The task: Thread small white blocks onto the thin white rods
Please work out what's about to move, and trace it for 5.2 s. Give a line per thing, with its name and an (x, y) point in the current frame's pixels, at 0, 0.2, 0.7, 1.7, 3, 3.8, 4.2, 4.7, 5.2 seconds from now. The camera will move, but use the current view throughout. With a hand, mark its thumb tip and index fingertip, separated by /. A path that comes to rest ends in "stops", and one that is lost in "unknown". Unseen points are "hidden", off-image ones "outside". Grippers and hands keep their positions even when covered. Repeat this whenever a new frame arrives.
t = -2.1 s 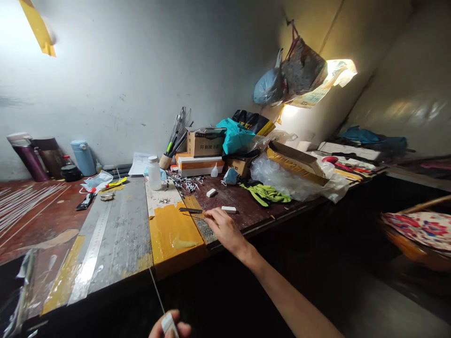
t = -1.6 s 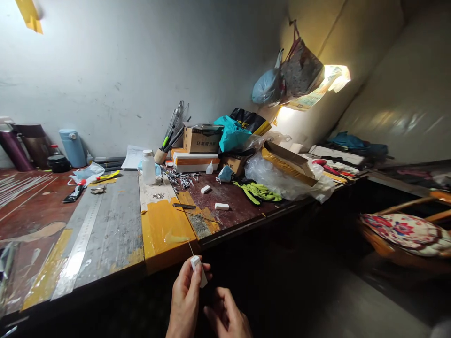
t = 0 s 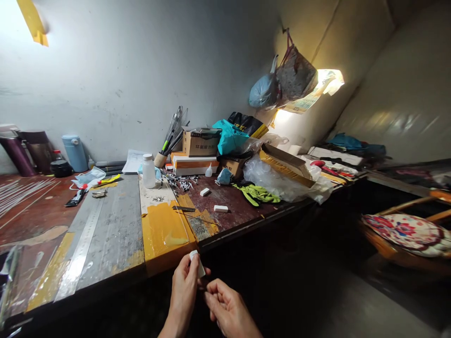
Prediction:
thin white rod: (187, 230) (187, 232) (188, 236) (190, 235) (196, 238) (186, 233) stops
right hand: (202, 290)/(206, 301) (205, 285)/(204, 303) (205, 293)/(207, 306) (209, 289)/(207, 305) (214, 299)/(211, 312) (204, 282)/(206, 301) (204, 282)/(207, 299) (202, 283)/(203, 296) (206, 287)/(206, 305)

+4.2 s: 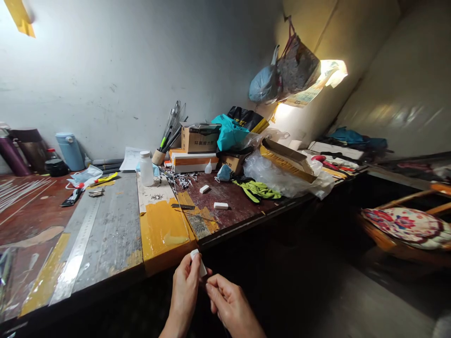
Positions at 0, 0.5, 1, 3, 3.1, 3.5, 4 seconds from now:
left hand: (201, 252)/(204, 261) (200, 252)/(204, 263) (199, 249)/(202, 261) (202, 251)/(205, 260) (204, 253)/(206, 263) (203, 254)/(204, 268) (203, 257)/(205, 272)

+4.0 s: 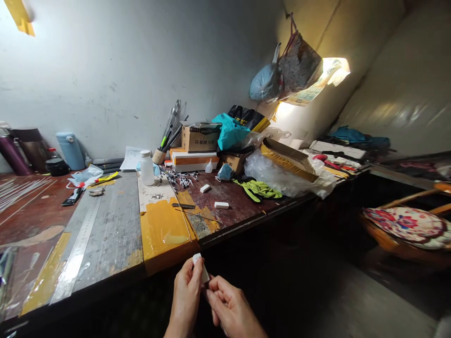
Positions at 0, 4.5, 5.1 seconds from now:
small white block: (201, 267) (200, 265) (240, 277)
thin white rod: (190, 235) (190, 241) (267, 227)
left hand: (204, 256)/(206, 271) (201, 254)/(205, 255) (263, 307)/(249, 267)

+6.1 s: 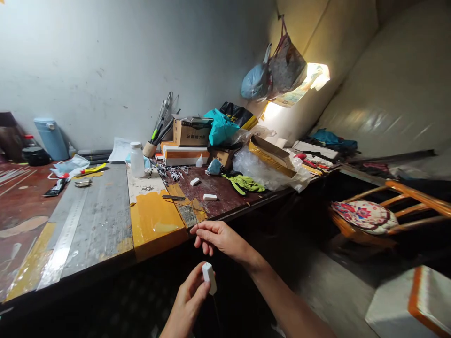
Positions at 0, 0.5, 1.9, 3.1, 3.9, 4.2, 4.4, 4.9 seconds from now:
small white block: (209, 277) (190, 246) (187, 246) (190, 245) (189, 244) (187, 241) (187, 239) (189, 243)
thin white rod: (201, 246) (186, 229) (185, 235) (187, 237) (192, 253) stops
left hand: (205, 280)/(206, 265) (196, 249)/(197, 253) (187, 242)/(192, 244) (188, 241)/(194, 241) (194, 240)/(194, 248) (192, 237)/(193, 244) (192, 235)/(193, 243) (195, 239)/(193, 248)
right hand: (196, 233)/(190, 234) (179, 204)/(178, 206) (170, 200)/(173, 203) (169, 200)/(173, 203) (199, 291)/(205, 296) (202, 285)/(205, 293) (201, 278)/(204, 293) (198, 289)/(206, 296)

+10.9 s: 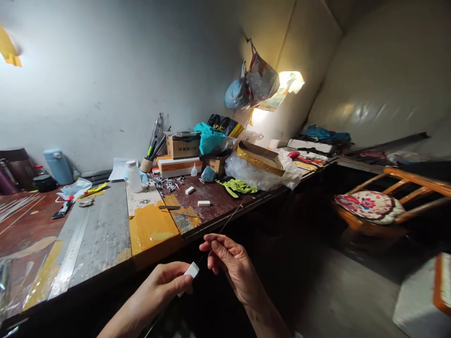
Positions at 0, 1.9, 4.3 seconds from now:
small white block: (191, 272) (45, 322) hidden
thin white rod: (204, 253) (60, 264) hidden
left hand: (196, 274)/(198, 290) (51, 307)/(57, 329) (34, 285)/(25, 273)
right hand: (213, 240)/(204, 236) (84, 271)/(75, 274) (159, 249)/(155, 251)

